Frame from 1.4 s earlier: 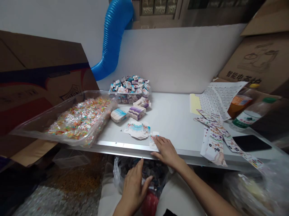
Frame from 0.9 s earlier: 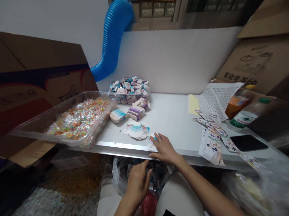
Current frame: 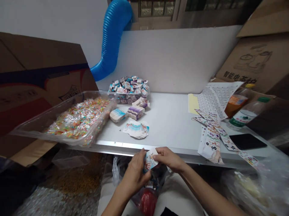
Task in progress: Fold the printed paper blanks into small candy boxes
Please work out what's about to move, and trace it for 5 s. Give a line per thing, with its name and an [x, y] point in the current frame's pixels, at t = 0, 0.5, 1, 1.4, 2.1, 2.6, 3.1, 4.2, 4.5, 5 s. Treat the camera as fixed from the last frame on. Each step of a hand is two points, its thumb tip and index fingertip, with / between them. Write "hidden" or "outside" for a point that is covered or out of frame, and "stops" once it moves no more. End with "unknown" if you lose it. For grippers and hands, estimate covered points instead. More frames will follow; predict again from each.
printed paper box blank: [150, 160] [151, 156] [147, 153] [146, 158] [145, 158] [144, 158] hidden hidden hidden hidden
fanned stack of printed paper blanks: [137, 130] [137, 130] [137, 130] [137, 130] [137, 130] [137, 130] [137, 130] [147, 137] stops
left hand: [147, 171]/[148, 152] [146, 166]/[149, 152] [147, 163]/[146, 151] [146, 164]/[146, 152] [144, 166]/[143, 152] [144, 164]/[141, 149] [133, 139]/[128, 131] [141, 139]/[139, 132] [144, 142]/[142, 134] [145, 144]/[141, 133]
right hand: [153, 158]/[151, 160] [155, 157]/[157, 160] [151, 153]/[147, 155] [149, 156]/[145, 151] [151, 167]/[144, 155] [150, 165]/[144, 154] [148, 145]/[148, 134] [152, 145]/[153, 136] [154, 145]/[153, 141] [160, 138]/[158, 139]

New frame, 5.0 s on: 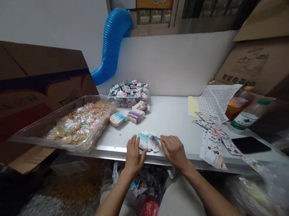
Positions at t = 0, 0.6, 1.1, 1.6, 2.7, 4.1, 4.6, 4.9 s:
printed paper box blank: hidden [151, 162] [150, 166] [147, 166] [145, 171] hidden hidden hidden
left hand: [146, 148]/[141, 137] [142, 170]/[148, 153] [144, 177]/[146, 160] [146, 177]/[145, 164] [145, 180]/[143, 164] [149, 166]/[149, 151] [147, 173]/[150, 159] [147, 174]/[148, 161]
right hand: [160, 142]/[158, 143] [152, 162]/[151, 159] [151, 166]/[154, 169] [149, 168]/[144, 163] [150, 174]/[144, 162] [154, 158]/[150, 159] [154, 162]/[153, 165] [151, 162]/[149, 164]

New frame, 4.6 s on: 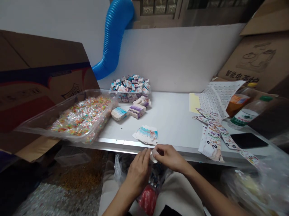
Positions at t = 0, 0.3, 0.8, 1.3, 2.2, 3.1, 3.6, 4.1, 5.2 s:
printed paper box blank: [153, 157] [149, 155] [149, 157] [150, 159] [147, 160] hidden hidden hidden hidden
printed paper box blank: hidden hidden hidden hidden hidden [156, 139] [153, 149] [154, 158] [153, 156]
left hand: [148, 164]/[151, 151] [148, 165]/[149, 153] [149, 165]/[148, 150] [150, 166]/[148, 152] [148, 167]/[146, 152] [148, 167]/[145, 155] [152, 153]/[147, 140] [153, 166]/[155, 151] [150, 164]/[150, 153]
right hand: [155, 154]/[154, 157] [152, 154]/[150, 156] [152, 157]/[148, 149] [153, 155]/[146, 151] [152, 167]/[145, 156] [155, 142]/[156, 145] [160, 144]/[157, 146] [155, 158]/[153, 157] [152, 157]/[148, 153]

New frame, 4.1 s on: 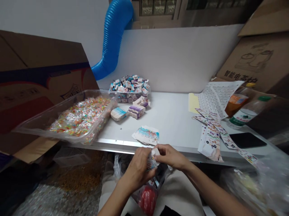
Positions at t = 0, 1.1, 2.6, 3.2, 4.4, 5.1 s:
printed paper box blank: hidden hidden [155, 137] [153, 153] [151, 155] [149, 159]
left hand: [153, 166]/[155, 151] [150, 165]/[150, 153] [149, 172]/[147, 157] [148, 161]/[151, 147] [149, 164]/[149, 153] [148, 167]/[147, 153]
right hand: [155, 158]/[153, 157] [152, 157]/[148, 153] [154, 144]/[152, 137] [154, 152]/[152, 152] [153, 157]/[148, 154] [154, 166]/[149, 153]

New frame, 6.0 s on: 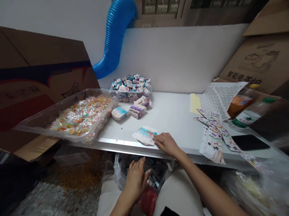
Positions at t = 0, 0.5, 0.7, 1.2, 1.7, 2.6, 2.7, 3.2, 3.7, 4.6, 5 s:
printed paper box blank: hidden hidden [152, 137] [153, 136] [157, 133] [158, 150] [157, 149] [154, 154] [152, 160] [147, 160] hidden
left hand: [148, 170]/[147, 159] [150, 167]/[152, 160] [150, 167]/[152, 160] [150, 158]/[151, 152] [150, 149]/[151, 143] [151, 159]/[155, 144] [151, 159]/[154, 145] [151, 163]/[152, 152] [152, 167]/[149, 151] [149, 168]/[145, 151] [147, 176]/[148, 163]
right hand: [154, 142]/[151, 140] [153, 143]/[152, 143] [154, 143]/[154, 145] [158, 142]/[157, 146] [161, 137]/[159, 139] [160, 151]/[160, 154] [159, 150]/[158, 152] [156, 156]/[152, 152] [155, 157]/[150, 150] [152, 167]/[146, 156] [152, 148]/[150, 134]

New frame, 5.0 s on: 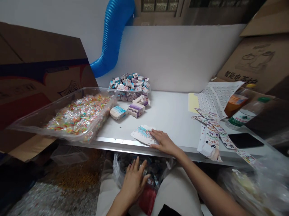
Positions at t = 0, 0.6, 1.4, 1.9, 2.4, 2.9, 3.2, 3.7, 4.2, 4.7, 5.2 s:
printed paper box blank: hidden [152, 146] [154, 153] [152, 153] [149, 156] [148, 163] [145, 163] hidden hidden hidden hidden
printed paper box blank: hidden hidden hidden hidden hidden hidden [152, 138] [152, 150] [154, 154] [151, 154] [149, 158]
left hand: [146, 174]/[147, 161] [150, 152]/[146, 137] [148, 161]/[151, 150] [150, 162]/[150, 151] [148, 164]/[146, 149] [146, 169]/[148, 155] [146, 169]/[144, 155] [148, 156]/[147, 141] [148, 163]/[151, 149] [149, 163]/[149, 152] [149, 165]/[148, 151]
right hand: [151, 147]/[150, 133] [156, 143]/[151, 143] [155, 153]/[158, 158] [151, 155]/[147, 151] [153, 159]/[148, 150] [152, 155]/[148, 151] [151, 146]/[148, 139] [154, 149]/[150, 147] [154, 154]/[154, 159] [152, 156]/[147, 152] [152, 156]/[148, 149]

